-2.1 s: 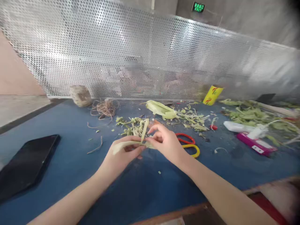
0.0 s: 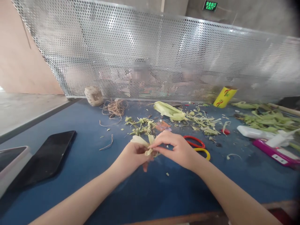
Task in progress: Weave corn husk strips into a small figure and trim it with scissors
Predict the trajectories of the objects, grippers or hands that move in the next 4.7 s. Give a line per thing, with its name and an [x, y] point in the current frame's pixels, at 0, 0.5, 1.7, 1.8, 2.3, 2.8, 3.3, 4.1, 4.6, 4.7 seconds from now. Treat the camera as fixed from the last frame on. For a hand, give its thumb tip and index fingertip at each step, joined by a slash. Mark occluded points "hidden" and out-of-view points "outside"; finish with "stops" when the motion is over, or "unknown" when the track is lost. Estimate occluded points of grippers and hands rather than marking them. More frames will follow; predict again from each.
pale corn husk strips being woven: [147, 148] [153, 147] [161, 171] [161, 170] [161, 168] [162, 170] [161, 178] [153, 194] [155, 192] [156, 192]
small green woven husk figure: hidden hidden hidden hidden [149, 136] [146, 133] [139, 105] [53, 105] [100, 113] [102, 113]
left hand: [158, 154]/[153, 161] [161, 157]/[159, 162] [160, 174]/[165, 185] [160, 176]/[163, 187] [158, 177]/[161, 186] [161, 178]/[161, 185] [163, 190]/[163, 193] [149, 211]/[151, 210] [150, 211]/[149, 213] [152, 211]/[152, 212]
right hand: [155, 150]/[151, 150] [157, 152]/[156, 143] [144, 135]/[141, 130] [146, 137]/[142, 130] [151, 129]/[145, 132] [150, 135]/[147, 131] [141, 110]/[143, 109] [45, 132]/[70, 122] [100, 130]/[110, 127] [103, 129]/[112, 127]

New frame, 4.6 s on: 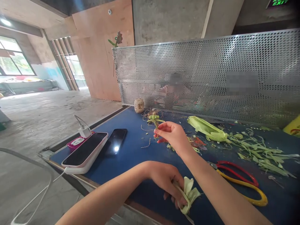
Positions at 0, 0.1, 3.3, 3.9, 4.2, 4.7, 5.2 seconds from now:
pale corn husk strips being woven: [188, 194] [189, 195] [188, 144] [185, 140] stops
left hand: [183, 207]/[182, 209] [185, 208]/[184, 209] [191, 147]/[189, 156] [188, 142]/[188, 149] [190, 146]/[188, 151] [189, 144]/[187, 154] [186, 141]/[187, 148]
right hand: [154, 130]/[159, 130] [156, 130]/[160, 130] [211, 125]/[206, 121] [187, 144]/[187, 142] [186, 145]/[187, 143] [187, 144]/[188, 144] [193, 137]/[190, 137]

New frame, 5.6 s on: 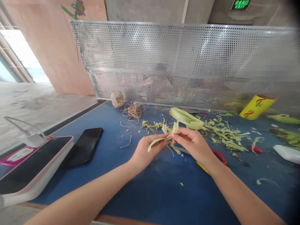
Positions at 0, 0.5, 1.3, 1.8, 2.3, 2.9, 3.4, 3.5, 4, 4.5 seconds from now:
pale corn husk strips being woven: [168, 137] [168, 142] [163, 143] [164, 141] [167, 143] stops
left hand: [168, 143]/[171, 137] [172, 147]/[171, 144] [170, 144]/[165, 142] [170, 144]/[167, 142] [170, 146]/[173, 145] [172, 149]/[175, 147] [171, 147]/[173, 146] [171, 146]/[172, 145] [171, 145]/[171, 143] [171, 150]/[173, 152]
right hand: [173, 136]/[172, 142] [176, 136]/[174, 130] [171, 154]/[167, 155] [174, 143]/[169, 143] [173, 141]/[171, 142] [171, 142]/[173, 146] [172, 141]/[173, 144] [172, 141]/[173, 144] [178, 144]/[169, 141] [170, 145]/[173, 140]

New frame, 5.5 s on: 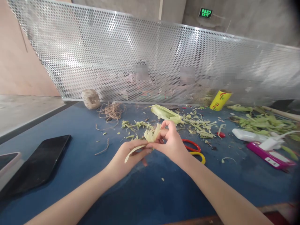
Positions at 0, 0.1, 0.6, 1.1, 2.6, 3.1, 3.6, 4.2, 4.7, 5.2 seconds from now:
pale corn husk strips being woven: [150, 138] [151, 139] [148, 139] [140, 148] [146, 154] [150, 155] [149, 157] [154, 156] [146, 147] [145, 145]
small curled husk scrap: hidden hidden hidden hidden [141, 124] [139, 124] [141, 107] [238, 106] hidden hidden
left hand: [153, 150]/[154, 152] [152, 150]/[152, 155] [151, 146]/[151, 152] [152, 150]/[147, 156] [157, 153]/[152, 164] [158, 155]/[154, 168] [157, 156]/[152, 170] [161, 156]/[161, 165] [155, 147]/[153, 157] [153, 148]/[152, 156]
right hand: [148, 146]/[159, 129] [148, 146]/[158, 122] [150, 140]/[151, 130] [148, 151]/[143, 152] [149, 152]/[140, 148] [146, 128]/[142, 126] [139, 115]/[140, 114] [228, 101]/[223, 101] [155, 139]/[148, 141] [153, 147]/[148, 144]

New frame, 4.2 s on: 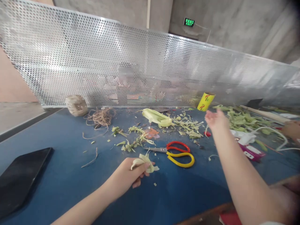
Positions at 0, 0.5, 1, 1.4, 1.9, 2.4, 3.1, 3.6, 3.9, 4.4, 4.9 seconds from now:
pale corn husk strips being woven: [145, 162] [137, 154] [136, 153] [139, 153] [141, 154] [138, 149] [137, 152] [135, 151] [137, 151] stops
left hand: [152, 162]/[153, 171] [146, 154]/[145, 164] [144, 155]/[143, 163] [145, 156]/[145, 162] [144, 155]/[143, 152] [141, 152]/[141, 148] [140, 150]/[138, 148] [144, 154]/[139, 151] [145, 154]/[144, 153] [144, 155]/[140, 150] [142, 154]/[139, 151]
right hand: [210, 104]/[206, 104] [145, 146]/[139, 148] [143, 153]/[139, 151] [143, 152]/[145, 147] [147, 148]/[141, 147] [146, 154]/[142, 146] [144, 161]/[140, 164] [145, 155]/[144, 158] [146, 150]/[144, 150] [144, 149]/[147, 149] [149, 156]/[144, 158]

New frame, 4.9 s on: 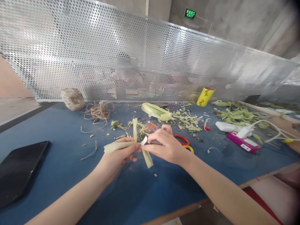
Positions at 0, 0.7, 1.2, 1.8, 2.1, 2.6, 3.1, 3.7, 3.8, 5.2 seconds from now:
pale corn husk strips being woven: [138, 144] [140, 141] [143, 140] [142, 140] [141, 140] [141, 138] [143, 139] [139, 142] [139, 145] [139, 146]
left hand: [142, 145]/[139, 143] [147, 146]/[142, 145] [146, 145]/[143, 141] [146, 147]/[144, 148] [145, 147]/[142, 150] [143, 144]/[141, 144] [145, 146]/[144, 147] [144, 147]/[142, 155] [145, 148]/[141, 156] [148, 155]/[142, 163]
right hand: [149, 147]/[144, 150] [144, 144]/[148, 146] [145, 140]/[146, 150] [143, 145]/[149, 151] [143, 144]/[149, 153] [145, 143]/[147, 144] [144, 143]/[148, 144] [146, 144]/[147, 145] [146, 148]/[146, 147] [145, 150]/[143, 151]

